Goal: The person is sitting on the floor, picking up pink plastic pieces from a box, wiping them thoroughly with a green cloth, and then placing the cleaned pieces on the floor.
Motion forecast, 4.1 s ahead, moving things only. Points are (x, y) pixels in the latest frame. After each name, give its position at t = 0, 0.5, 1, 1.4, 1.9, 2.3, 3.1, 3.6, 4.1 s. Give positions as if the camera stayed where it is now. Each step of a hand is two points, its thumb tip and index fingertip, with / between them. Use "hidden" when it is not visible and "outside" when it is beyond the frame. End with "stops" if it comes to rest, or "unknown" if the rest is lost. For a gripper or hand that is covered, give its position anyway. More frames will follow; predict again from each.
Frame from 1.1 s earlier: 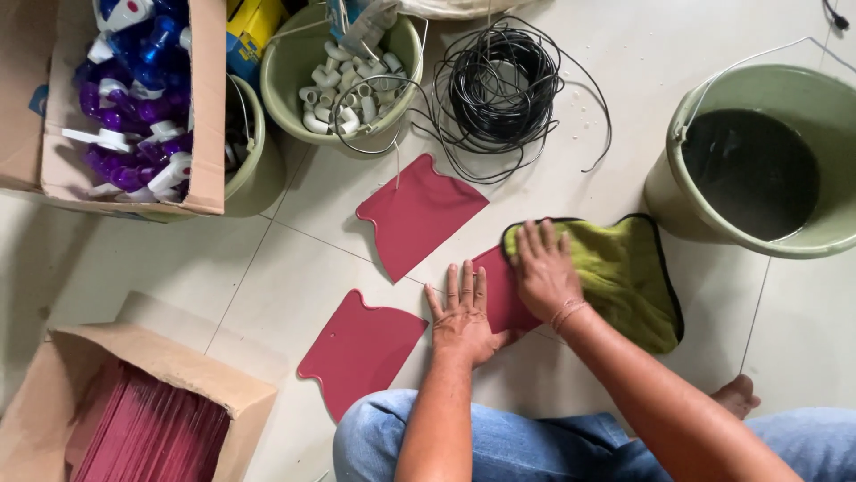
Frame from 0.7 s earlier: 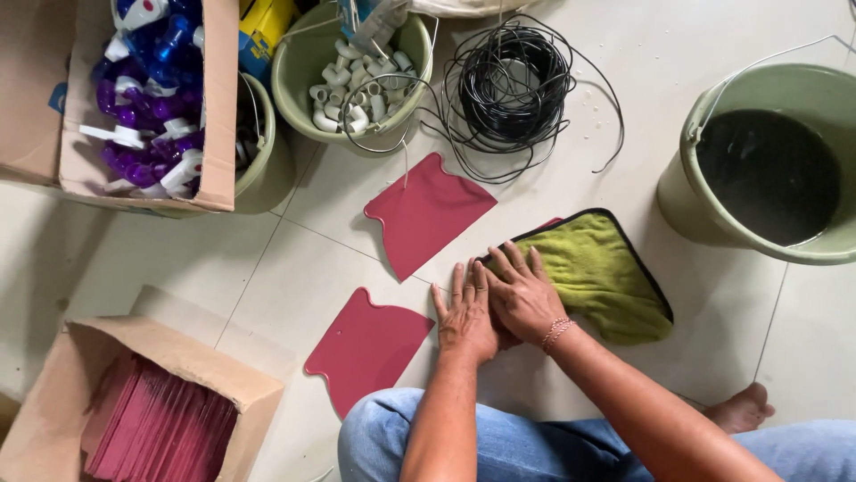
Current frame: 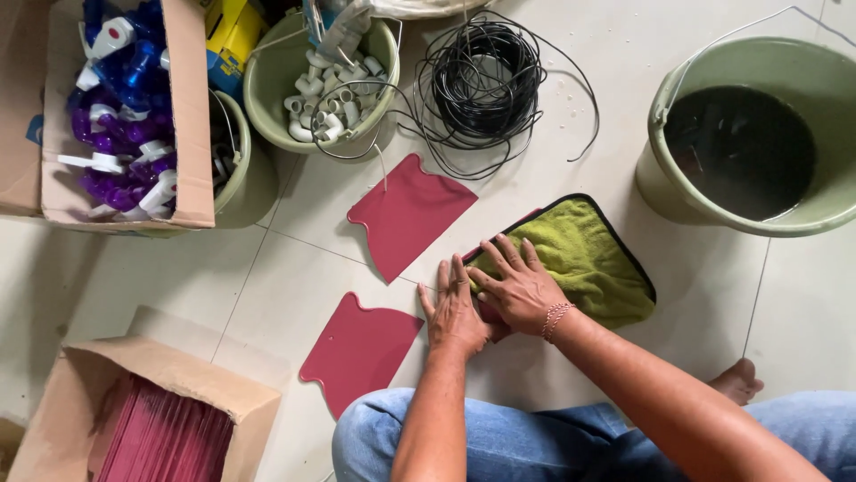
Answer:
green cloth with black trim: (578, 264) (583, 263) (600, 261) (596, 269) (590, 275) (569, 281) (569, 274) (587, 290) (635, 354)
pink plastic piece: (511, 270) (506, 279) (512, 271) (519, 256) (516, 260) (513, 260) (510, 258) (525, 272) (536, 262)
left hand: (477, 323)/(456, 253) (501, 328)/(456, 255) (510, 330)/(479, 262) (485, 337)/(478, 260) (505, 344)/(478, 260) (501, 344)/(477, 259) (504, 349)/(477, 261) (515, 346)/(479, 262) (522, 300)/(470, 271)
right hand: (478, 295)/(467, 270) (498, 284)/(487, 260) (496, 294)/(504, 261) (487, 320)/(484, 287) (507, 332)/(490, 306) (498, 293)/(506, 252) (507, 281)/(502, 244) (591, 276)/(579, 263) (637, 330)/(627, 325)

